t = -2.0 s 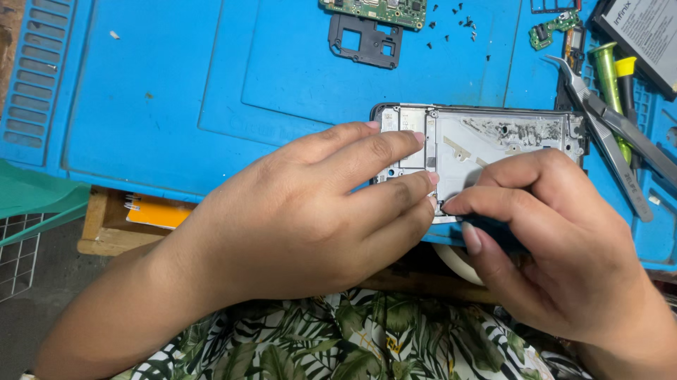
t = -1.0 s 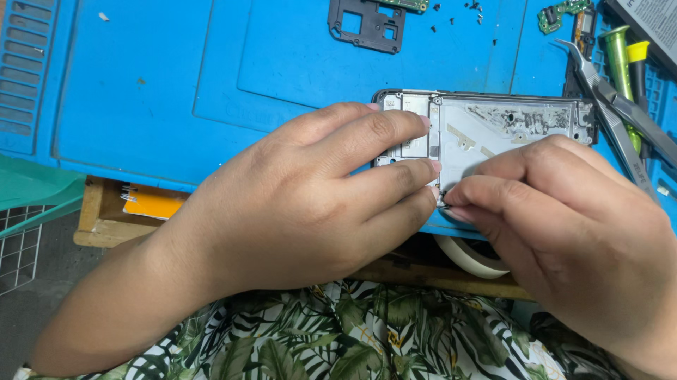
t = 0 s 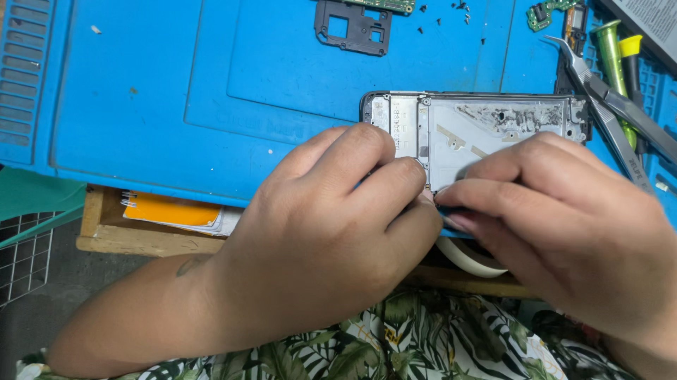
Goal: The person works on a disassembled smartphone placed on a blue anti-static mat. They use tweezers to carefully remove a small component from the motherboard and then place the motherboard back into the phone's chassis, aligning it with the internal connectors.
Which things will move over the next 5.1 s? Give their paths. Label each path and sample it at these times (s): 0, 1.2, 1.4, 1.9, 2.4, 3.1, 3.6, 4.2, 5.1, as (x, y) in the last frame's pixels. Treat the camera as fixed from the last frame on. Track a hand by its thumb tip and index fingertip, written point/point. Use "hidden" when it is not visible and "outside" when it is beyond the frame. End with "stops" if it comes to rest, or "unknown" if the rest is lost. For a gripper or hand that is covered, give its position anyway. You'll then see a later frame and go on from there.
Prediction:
left hand: (405, 238)/(392, 226) (411, 233)/(402, 214) (417, 240)/(396, 231) (416, 228)/(402, 216) (414, 228)/(401, 216) (418, 225)/(411, 218) (420, 225)/(411, 222) (407, 231)/(414, 216) (410, 232)/(415, 216)
right hand: (458, 222)/(447, 186) (480, 213)/(475, 193) (477, 207)/(471, 190) (486, 222)/(475, 192) (493, 213)/(476, 194) (493, 212)/(477, 195) (478, 225)/(470, 205) (463, 223)/(458, 205) (457, 215)/(471, 201)

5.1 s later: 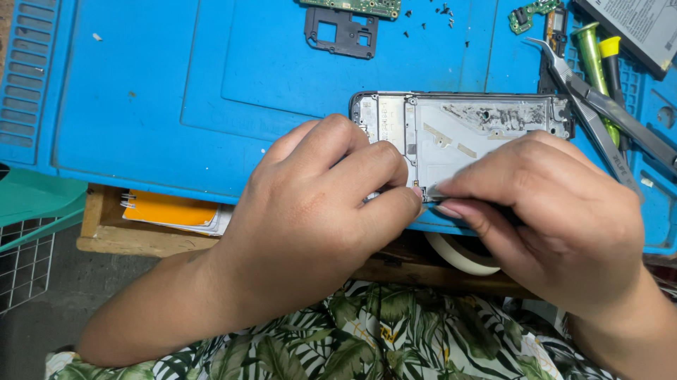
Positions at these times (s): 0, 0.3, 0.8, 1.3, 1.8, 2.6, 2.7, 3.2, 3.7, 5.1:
green phone motherboard with copper shielding: (352, 5) (352, 5) (352, 5) (352, 5) (352, 5) (352, 5) (352, 5) (352, 5) (352, 5) outside
left hand: (396, 217)/(400, 201) (397, 214)/(401, 197) (396, 210)/(391, 199) (395, 214)/(398, 201) (398, 213)/(390, 201) (397, 207)/(394, 196) (395, 204)/(391, 197) (389, 226)/(375, 215) (392, 227)/(379, 213) (391, 233)/(364, 223)
right hand: (444, 202)/(456, 187) (464, 206)/(447, 190) (464, 208)/(441, 185) (447, 212)/(443, 188) (447, 206)/(434, 188) (480, 219)/(434, 193) (489, 226)/(436, 193) (474, 222)/(434, 198) (477, 216)/(458, 198) (349, 37)/outside

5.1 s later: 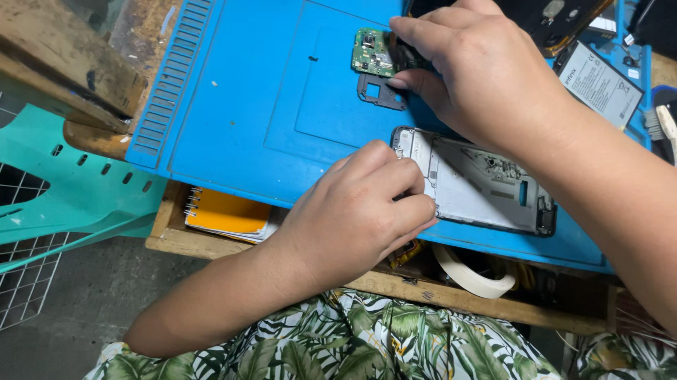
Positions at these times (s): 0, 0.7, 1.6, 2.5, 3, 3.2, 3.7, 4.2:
green phone motherboard with copper shielding: (383, 54) (387, 60) (512, 191) (563, 211) (497, 216) (490, 217) stops
curved-tip metal tweezers: (558, 119) (558, 119) (558, 119) (558, 119) (558, 119) (558, 119) (582, 153) (664, 207)
left hand: (432, 228)/(411, 218) (433, 225)/(415, 217) (432, 228)/(415, 217) (461, 267)/(456, 166) (480, 276)/(494, 165) (478, 265)/(496, 163) (462, 274)/(504, 183) (461, 272)/(502, 199)
right hand: (399, 82)/(399, 28) (409, 87)/(392, 36) (548, 200)/(529, 150) (561, 241)/(582, 215) (495, 275)/(501, 219) (503, 298)/(511, 238) (608, 197)/(626, 179) (644, 206)/(634, 194)

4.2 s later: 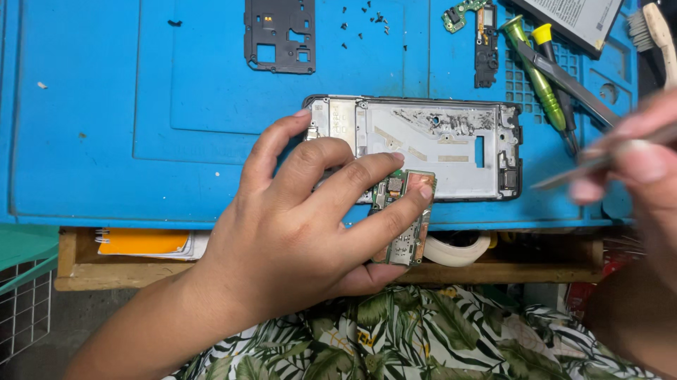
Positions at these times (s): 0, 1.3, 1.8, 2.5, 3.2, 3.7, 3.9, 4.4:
green phone motherboard with copper shielding: (403, 217) (410, 205) stops
curved-tip metal tweezers: (619, 155) (542, 97) (542, 97) (541, 99) (542, 107) (541, 101) (539, 100) (570, 137)
left hand: (396, 269)/(419, 189) (404, 254)/(426, 178) (402, 254)/(427, 178) (398, 263)/(428, 179) stops
right hand: (600, 153)/(590, 140) (505, 120)/(522, 99) (503, 114)/(524, 96) (508, 118)/(530, 94) (507, 122)/(531, 100) (508, 119)/(530, 98) (505, 118)/(532, 94) (570, 106)/(576, 91)

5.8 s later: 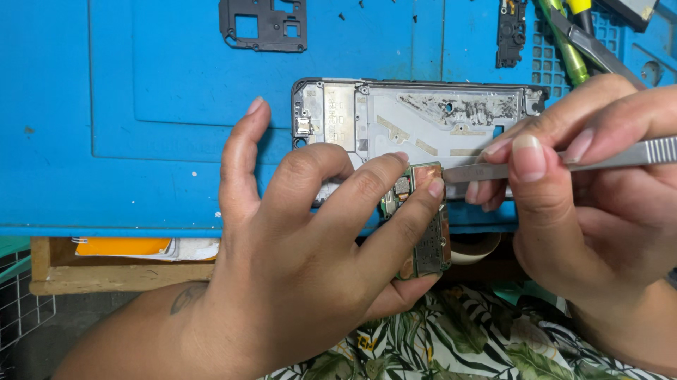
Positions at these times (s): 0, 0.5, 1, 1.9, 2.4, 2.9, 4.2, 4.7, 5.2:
green phone motherboard with copper shielding: (419, 220) (418, 219) (417, 219) (417, 231) (420, 234) (421, 233) (419, 248) (440, 270) (448, 256)
curved-tip metal tweezers: (577, 160) (584, 167) (583, 161) (630, 155) (643, 115) (643, 119) outside outside outside
left hand: (423, 281)/(432, 186) (416, 281)/(432, 184) (418, 284)/(433, 184) (411, 291)/(436, 199) (412, 298)/(444, 211) (414, 293)/(444, 208) (411, 308)/(441, 227) (432, 335)/(479, 248) (440, 342)/(412, 196)
right hand: (528, 147)/(561, 140) (532, 147)/(559, 144) (541, 145)/(571, 142) (558, 150)/(613, 114) (543, 130)/(594, 72) (557, 126)/(621, 77) outside (592, 173)/(602, 142) (481, 254)/(486, 186)

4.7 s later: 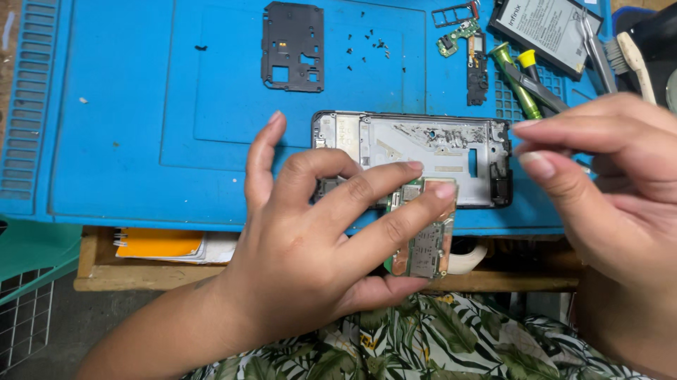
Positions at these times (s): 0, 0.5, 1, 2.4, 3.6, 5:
green phone motherboard with copper shielding: (422, 227) (424, 203) (413, 172) (388, 126) (497, 143) (397, 192)
left hand: (421, 293)/(446, 197) (422, 275)/(389, 130) (381, 204)/(393, 127) (298, 157)/(356, 114) (310, 124)/(307, 118) (339, 119)/(323, 109)
right hand: (533, 154)/(536, 130) (454, 215)/(448, 153) (478, 239)/(440, 160) (471, 205)/(428, 124) (542, 217)/(523, 98) (422, 245)/(419, 167)

